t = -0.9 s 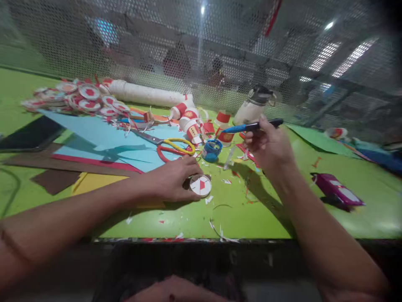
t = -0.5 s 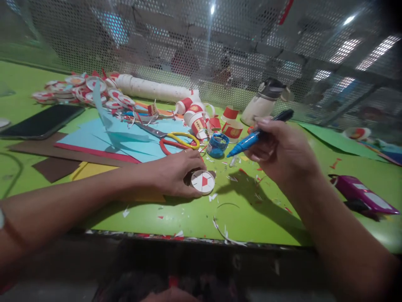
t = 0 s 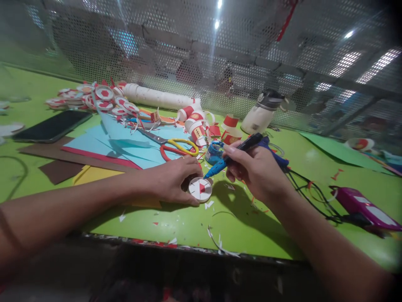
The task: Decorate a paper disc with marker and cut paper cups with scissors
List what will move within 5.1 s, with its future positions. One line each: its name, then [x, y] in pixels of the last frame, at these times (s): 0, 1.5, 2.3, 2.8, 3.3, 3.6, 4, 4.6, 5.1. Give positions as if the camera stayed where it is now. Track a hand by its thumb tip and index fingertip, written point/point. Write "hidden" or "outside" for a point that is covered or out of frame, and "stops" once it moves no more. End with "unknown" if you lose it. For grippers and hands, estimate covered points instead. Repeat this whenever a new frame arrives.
black marker with blue tip: [234, 155] [225, 165] [223, 165] [222, 166] [221, 168] [226, 165] [231, 163] [234, 152] [240, 150]
left hand: [200, 205]/[198, 184] [203, 204]/[198, 184] [202, 204]/[198, 184] [203, 204]/[200, 183] [201, 204]/[199, 184] [202, 204]/[197, 184] [203, 205]/[194, 184] [205, 213]/[196, 181] [203, 214]/[209, 182]
right hand: [223, 148]/[229, 157] [211, 165]/[215, 168] [210, 165]/[214, 169] [210, 165]/[213, 170] [210, 168]/[212, 173] [215, 163]/[217, 170] [218, 160]/[222, 166] [224, 146]/[222, 156] [230, 142]/[229, 153]

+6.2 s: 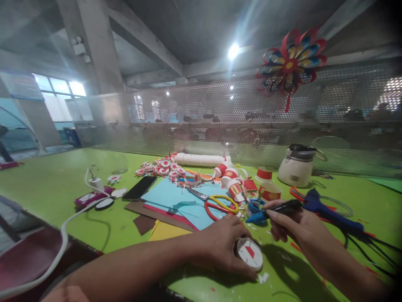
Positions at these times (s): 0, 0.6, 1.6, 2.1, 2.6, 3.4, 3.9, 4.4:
black marker with blue tip: [274, 212] [276, 212] [282, 212] [280, 222] [280, 231] [275, 234] stops
left hand: [261, 291]/[256, 245] [261, 287]/[256, 250] [256, 279]/[250, 247] [256, 274]/[247, 246] [256, 277]/[246, 246] [254, 276]/[245, 247] [254, 279]/[242, 246] [253, 278]/[242, 246]
right hand: [264, 207]/[262, 210] [265, 207]/[266, 219] [272, 205]/[275, 211] [267, 215]/[272, 220] [266, 231]/[268, 233] [261, 235]/[263, 235] stops

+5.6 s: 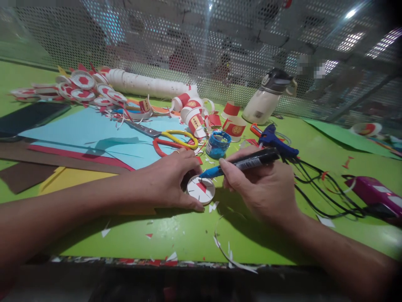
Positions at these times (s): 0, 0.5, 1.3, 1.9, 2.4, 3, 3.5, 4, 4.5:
black marker with blue tip: [239, 164] [235, 167] [233, 167] [242, 165] [235, 168] [235, 169] [244, 166] [237, 169] [233, 170]
right hand: [220, 163]/[225, 168] [216, 166]/[222, 171] [216, 169]/[224, 173] [221, 163]/[231, 173] [218, 168]/[227, 177] [216, 168]/[227, 178] [225, 161]/[232, 170] [218, 167]/[220, 172] [214, 170]/[215, 173]

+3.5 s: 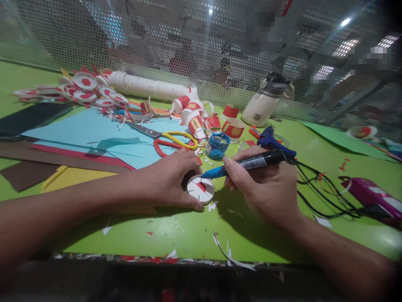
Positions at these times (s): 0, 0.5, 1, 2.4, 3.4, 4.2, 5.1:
black marker with blue tip: [242, 165] [236, 168] [232, 170] [235, 166] [233, 168] [232, 169] [238, 168]
right hand: [224, 161]/[231, 169] [217, 166]/[219, 171] [213, 170]/[215, 173] [217, 162]/[222, 172] [214, 164]/[222, 172] [213, 168]/[219, 175] [219, 164]/[224, 172]

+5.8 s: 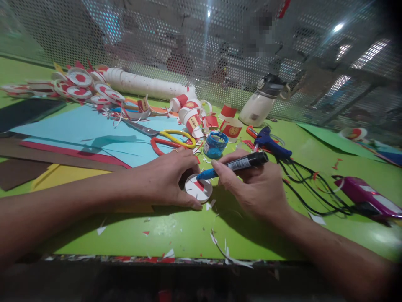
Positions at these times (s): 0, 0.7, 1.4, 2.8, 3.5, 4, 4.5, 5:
black marker with blue tip: [232, 167] [231, 167] [246, 161] [229, 163] [237, 164] [232, 165] [227, 159] [231, 160]
right hand: [213, 165]/[218, 170] [209, 168]/[220, 177] [225, 155]/[228, 163] [206, 165]/[218, 173] [216, 160]/[224, 173] [212, 164]/[220, 174] [206, 158]/[221, 179] [213, 155]/[225, 173]

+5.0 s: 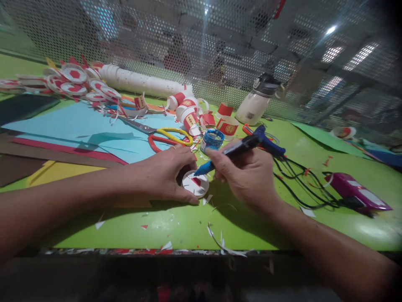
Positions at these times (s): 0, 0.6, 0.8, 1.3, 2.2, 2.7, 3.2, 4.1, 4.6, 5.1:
black marker with blue tip: [227, 155] [253, 137] [255, 131] [250, 124] [227, 132] [238, 125] [254, 129] [228, 158] [225, 160] [225, 161]
left hand: [198, 198]/[194, 176] [200, 200]/[193, 176] [199, 201]/[195, 176] [198, 198]/[203, 175] [198, 204]/[205, 175] [199, 209]/[204, 176] [195, 200]/[206, 177] [197, 201]/[195, 179] stops
right hand: [209, 150]/[221, 169] [243, 125]/[242, 137] [242, 122]/[240, 131] [245, 115]/[240, 130] [216, 132]/[218, 140] [223, 126]/[224, 134] [247, 122]/[240, 134] [211, 159]/[213, 164] [207, 162]/[210, 166] [207, 162]/[209, 166]

